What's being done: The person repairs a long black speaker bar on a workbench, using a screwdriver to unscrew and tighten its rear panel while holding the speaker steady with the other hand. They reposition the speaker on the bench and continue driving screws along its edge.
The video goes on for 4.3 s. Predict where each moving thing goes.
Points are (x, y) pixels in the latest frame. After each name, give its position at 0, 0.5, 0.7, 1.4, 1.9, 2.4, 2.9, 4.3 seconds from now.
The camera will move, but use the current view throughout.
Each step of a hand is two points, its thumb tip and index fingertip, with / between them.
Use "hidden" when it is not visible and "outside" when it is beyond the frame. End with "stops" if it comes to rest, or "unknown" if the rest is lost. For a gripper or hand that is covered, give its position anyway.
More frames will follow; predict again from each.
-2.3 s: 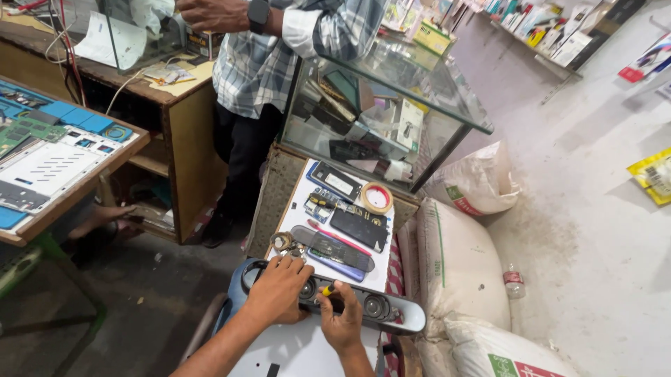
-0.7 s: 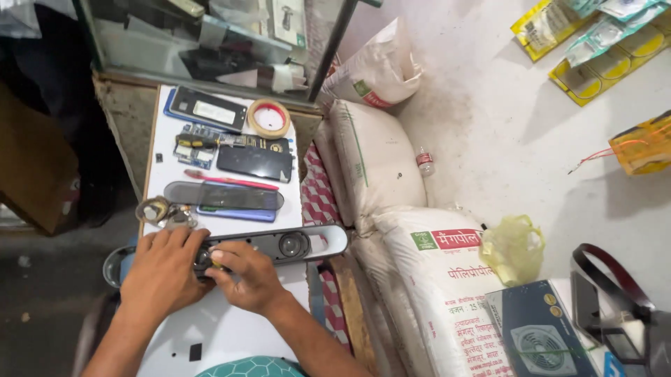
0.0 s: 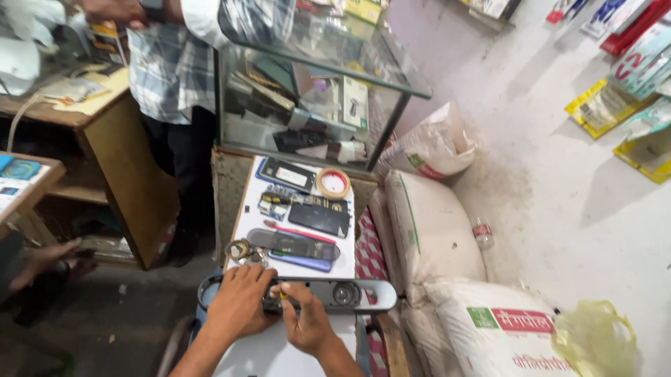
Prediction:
left hand: (277, 313)/(276, 267) (282, 308)/(274, 265) (276, 308)/(272, 260) (270, 291)/(274, 254) (271, 313)/(273, 267) (271, 312)/(271, 268) (270, 314)/(271, 269) (266, 317)/(266, 270)
right hand: (281, 302)/(287, 286) (283, 297)/(294, 278) (281, 288)/(289, 272) (284, 290)/(294, 274) (282, 294)/(289, 275) (283, 292)/(289, 273) (281, 294)/(287, 277) (276, 294)/(281, 280)

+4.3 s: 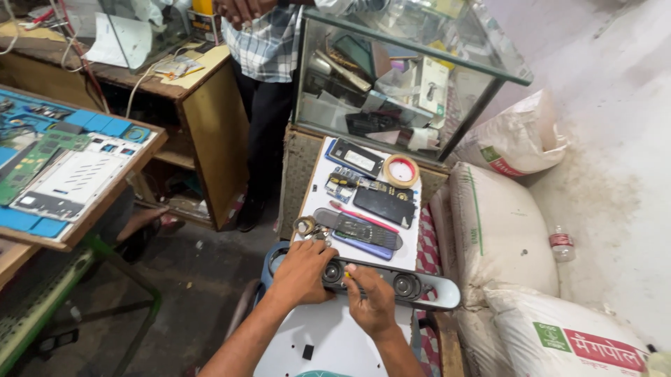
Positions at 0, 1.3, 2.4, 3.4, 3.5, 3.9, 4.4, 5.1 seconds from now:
yellow-handled screwdriver: (347, 274) (360, 275) (397, 256) (367, 242) (365, 247) (370, 240) (369, 245) (431, 238)
left hand: (330, 296)/(333, 253) (329, 293)/(340, 249) (343, 308)/(344, 233) (339, 300)/(343, 236) (339, 298)/(342, 237) (345, 290)/(346, 234) (274, 293)/(337, 238) (258, 248)/(282, 212)
right hand: (342, 277)/(350, 265) (351, 280)/(365, 270) (386, 261)/(417, 249) (354, 249)/(373, 237) (355, 250)/(374, 236) (358, 246)/(381, 231) (356, 249)/(378, 235) (415, 239)/(458, 235)

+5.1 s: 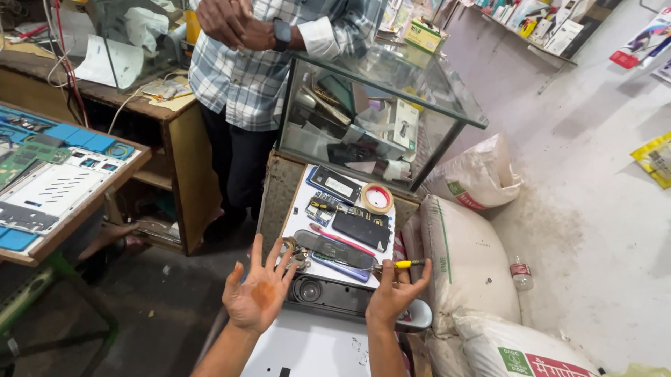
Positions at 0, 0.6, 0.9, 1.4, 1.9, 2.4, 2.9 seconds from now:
yellow-handled screwdriver: (402, 264) (374, 272) (369, 268) (363, 258) (366, 268) (364, 265) (361, 265)
left hand: (238, 268)/(261, 234) (322, 294)/(317, 267) (322, 291)/(316, 268) (322, 293)/(298, 230) (314, 291)/(308, 267) stops
right hand: (387, 265)/(426, 262) (360, 271)/(397, 258) (354, 271)/(391, 255) (352, 271)/(389, 255) (352, 273)/(388, 256) (350, 270)/(385, 251) (348, 268)/(380, 250)

